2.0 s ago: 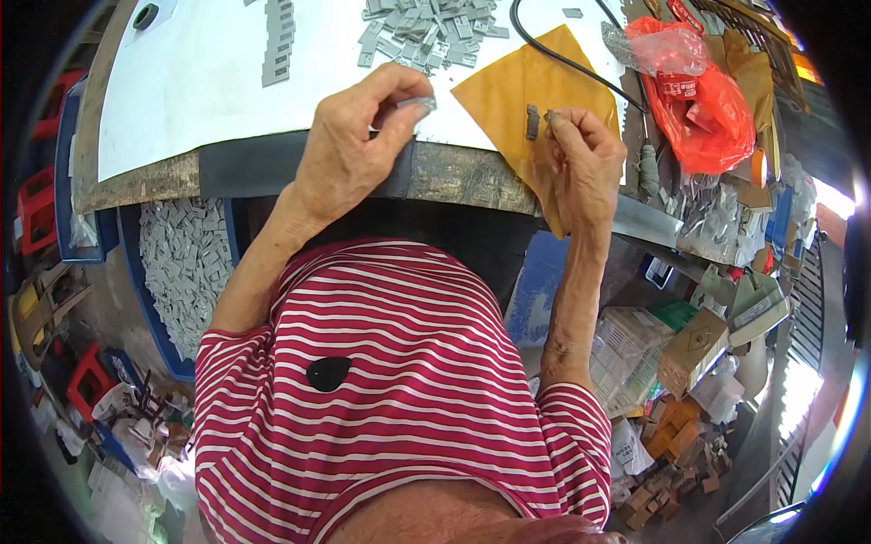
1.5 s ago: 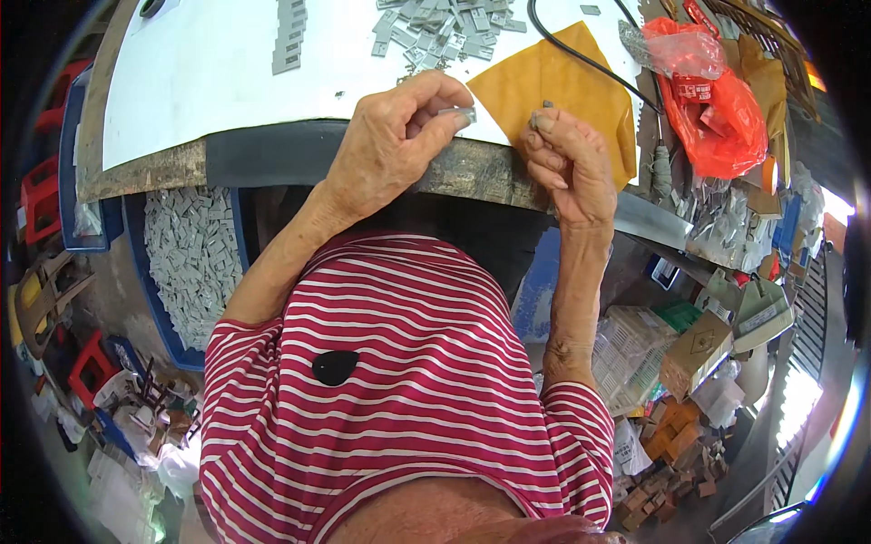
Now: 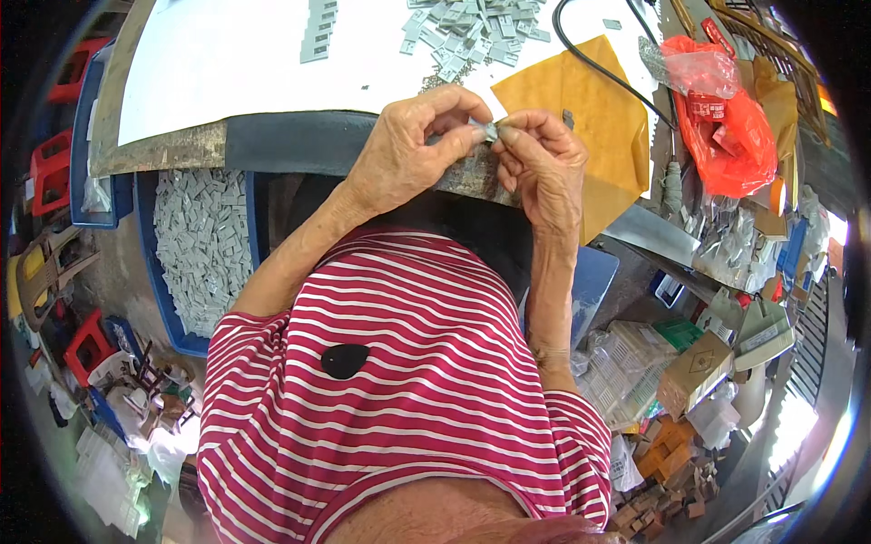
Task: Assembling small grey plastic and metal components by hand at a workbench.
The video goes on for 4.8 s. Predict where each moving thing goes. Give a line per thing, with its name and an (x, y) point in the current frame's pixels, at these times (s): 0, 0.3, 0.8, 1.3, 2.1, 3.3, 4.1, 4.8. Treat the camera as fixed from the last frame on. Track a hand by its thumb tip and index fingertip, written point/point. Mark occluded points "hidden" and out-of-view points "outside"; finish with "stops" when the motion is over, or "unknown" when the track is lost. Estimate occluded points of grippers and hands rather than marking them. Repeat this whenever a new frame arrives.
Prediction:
small grey plastic plate: (487, 131) (482, 125) (481, 134) (483, 136) (481, 129) (430, 92) (432, 97) (468, 128)
tiny metal clip: (497, 129) (491, 134) hidden hidden (489, 130) (461, 129) (480, 124) (498, 119)
left hand: (474, 131)/(485, 121) (472, 131)/(485, 110) (474, 141)/(488, 123) (479, 143)/(488, 127) (469, 134)/(477, 117) (418, 85)/(424, 82) (417, 92)/(423, 84) (455, 119)/(463, 109)
right hand: (507, 130)/(505, 122) (500, 133)/(501, 126) (499, 138)/(496, 133) (497, 137)/(495, 134) (506, 128)/(496, 121) (476, 131)/(474, 125) (460, 130)/(464, 128) (513, 118)/(505, 124)

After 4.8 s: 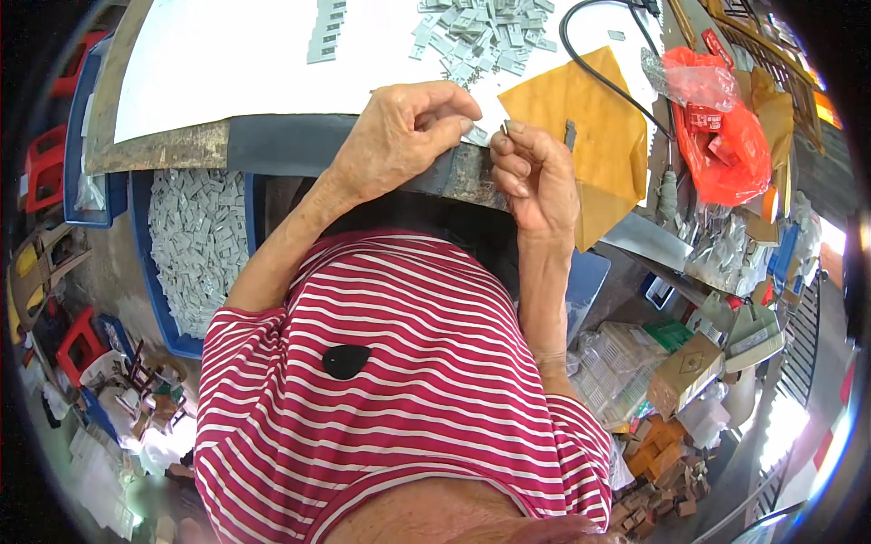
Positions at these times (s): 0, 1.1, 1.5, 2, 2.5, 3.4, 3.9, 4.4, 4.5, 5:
small grey plastic plate: (475, 136) (477, 137) (479, 143) (480, 134) (446, 107) outside outside outside outside outside
tiny metal clip: (505, 128) (485, 138) hidden hidden hidden hidden hidden hidden hidden hidden
left hand: (463, 126)/(471, 117) (466, 130)/(477, 118) (473, 133)/(488, 118) (472, 146)/(483, 125) (445, 114)/(451, 90) outside outside outside outside (401, 11)/outside
right hand: (519, 127)/(512, 133) (494, 138)/(499, 132) (495, 142)/(498, 137) (499, 132)/(497, 129) (508, 109)/(487, 102) (500, 140)/(486, 133) (498, 144)/(484, 137) (495, 147)/(482, 138) (495, 147)/(483, 139) (503, 156)/(489, 148)

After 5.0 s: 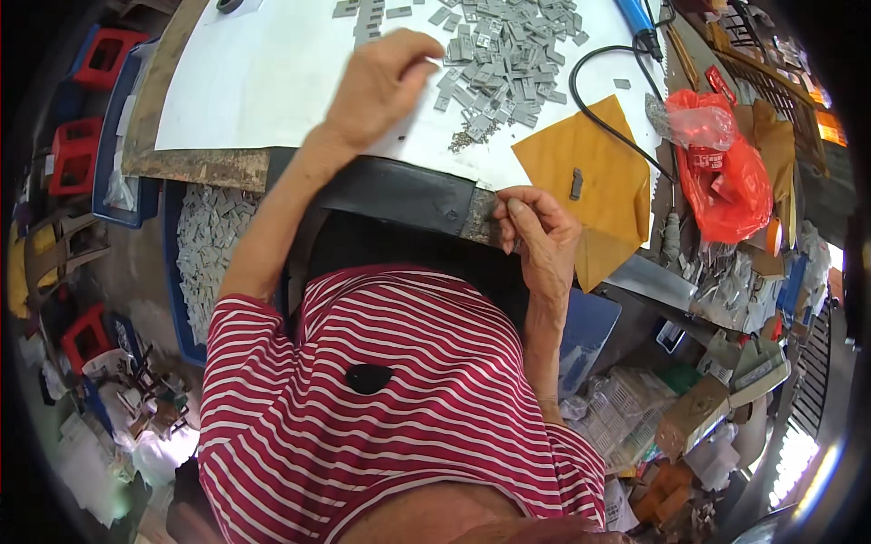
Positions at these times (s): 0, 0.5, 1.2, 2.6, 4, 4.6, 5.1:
small grey plastic plate: hidden hidden (451, 110) (470, 146) (503, 170) stops
left hand: (427, 65)/(434, 53) (446, 100)/(446, 84) (449, 117)/(453, 94) (465, 157)/(474, 136) (492, 165)/(504, 154) (498, 175)/(508, 164) (499, 176)/(510, 166)
right hand: (514, 202)/(502, 194) (534, 215)/(523, 206) (588, 180)/(589, 172) (586, 169)/(590, 167) (531, 179)/(528, 176) (521, 183)/(525, 177) (521, 178)/(518, 172)

